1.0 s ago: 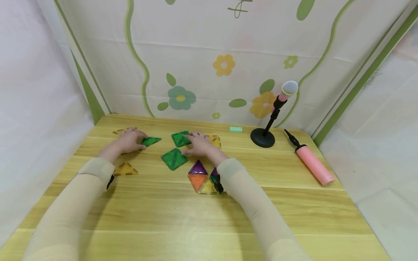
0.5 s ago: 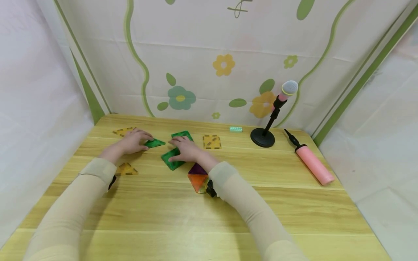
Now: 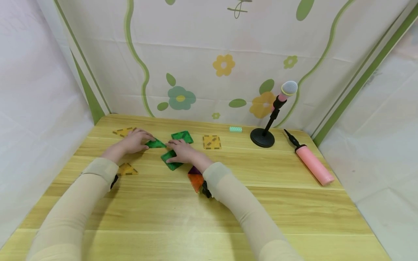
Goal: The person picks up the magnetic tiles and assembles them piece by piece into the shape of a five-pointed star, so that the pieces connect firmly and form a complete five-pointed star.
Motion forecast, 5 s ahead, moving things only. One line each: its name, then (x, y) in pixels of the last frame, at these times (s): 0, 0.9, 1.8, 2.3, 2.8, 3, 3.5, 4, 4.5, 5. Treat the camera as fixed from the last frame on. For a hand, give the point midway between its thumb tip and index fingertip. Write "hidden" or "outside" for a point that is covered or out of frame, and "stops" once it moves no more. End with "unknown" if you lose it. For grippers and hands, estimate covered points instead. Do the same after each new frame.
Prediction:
yellow triangular magnetic tile: (126, 170) (126, 170) (130, 167) (133, 165) (134, 162) (133, 162) (135, 160) (138, 158) (140, 158) (148, 155)
left hand: (150, 144) (143, 148) (130, 166) (133, 163) (132, 160) (133, 159) (137, 161) (139, 159) (138, 158) (144, 156)

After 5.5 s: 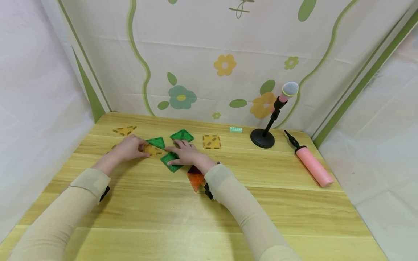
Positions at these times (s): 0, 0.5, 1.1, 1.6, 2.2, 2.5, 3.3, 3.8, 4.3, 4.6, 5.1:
yellow triangular magnetic tile: hidden hidden (121, 149) (124, 153) (134, 161) (141, 166) (155, 177) (160, 180) stops
left hand: (147, 151) (136, 147) (116, 148) (119, 153) (129, 161) (136, 165) (153, 174) (158, 175) (138, 145) (130, 136) (124, 132)

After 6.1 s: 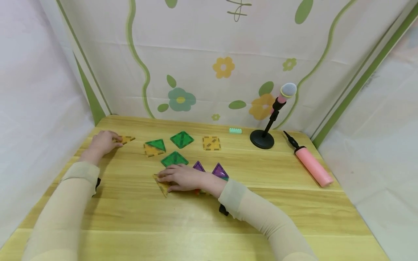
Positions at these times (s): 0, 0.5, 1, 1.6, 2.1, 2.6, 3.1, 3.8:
yellow triangular magnetic tile: (125, 140) (126, 145) (129, 151) (131, 158) (135, 164) (137, 169) (143, 177) (152, 186)
left hand: (120, 142) (119, 149) (122, 154) (125, 159) (131, 161) (135, 165) (141, 173) (146, 181)

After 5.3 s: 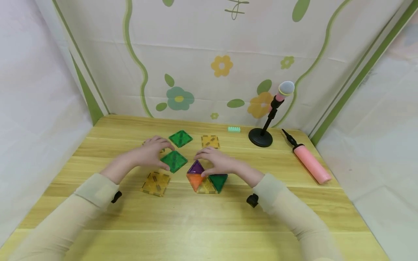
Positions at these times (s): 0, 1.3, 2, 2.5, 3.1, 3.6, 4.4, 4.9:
left hand: (171, 161) (195, 168) (196, 163) (198, 161) (202, 162) (203, 164) (177, 155) (174, 159)
right hand: (197, 169) (218, 170) (218, 165) (218, 163) (213, 165) (211, 166) (205, 175) (202, 178)

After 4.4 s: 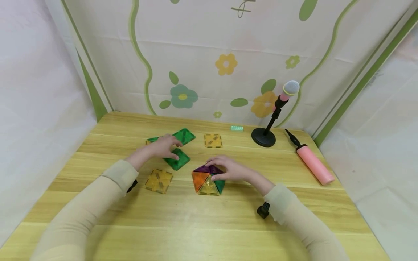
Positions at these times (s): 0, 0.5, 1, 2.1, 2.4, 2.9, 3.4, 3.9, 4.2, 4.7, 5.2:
green two-triangle magnetic square: (178, 159) (178, 158) (179, 158) (187, 154) (196, 151) (203, 148) (205, 156) stops
left hand: (180, 153) (177, 157) (178, 157) (187, 144) (196, 141) (197, 141) (199, 149) (200, 151) (199, 150) (184, 152) (163, 175)
right hand: (208, 173) (205, 176) (205, 174) (205, 156) (205, 149) (211, 145) (212, 152) (210, 156) (209, 154) (209, 161) (210, 175)

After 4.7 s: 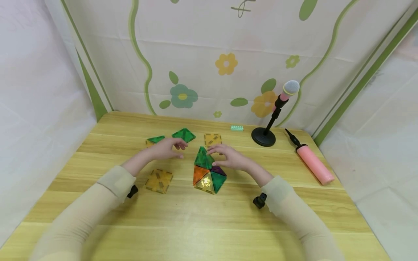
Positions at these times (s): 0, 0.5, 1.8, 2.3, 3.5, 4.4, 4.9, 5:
yellow triangular magnetic tile: (164, 178) (165, 180) (169, 169) (171, 165) (175, 161) (199, 159) (207, 149) (207, 149)
yellow triangular magnetic tile: (155, 184) (155, 186) (162, 174) (165, 171) (170, 167) (192, 160) (198, 151) (197, 151)
green two-triangle magnetic square: (204, 159) (204, 159) (219, 166) (219, 169) (226, 172) stops
left hand: (184, 152) (163, 175) (161, 169) (163, 165) (165, 154) (195, 145) stops
right hand: (209, 161) (210, 175) (211, 175) (209, 176) (210, 176) (203, 153) (210, 146) (210, 146)

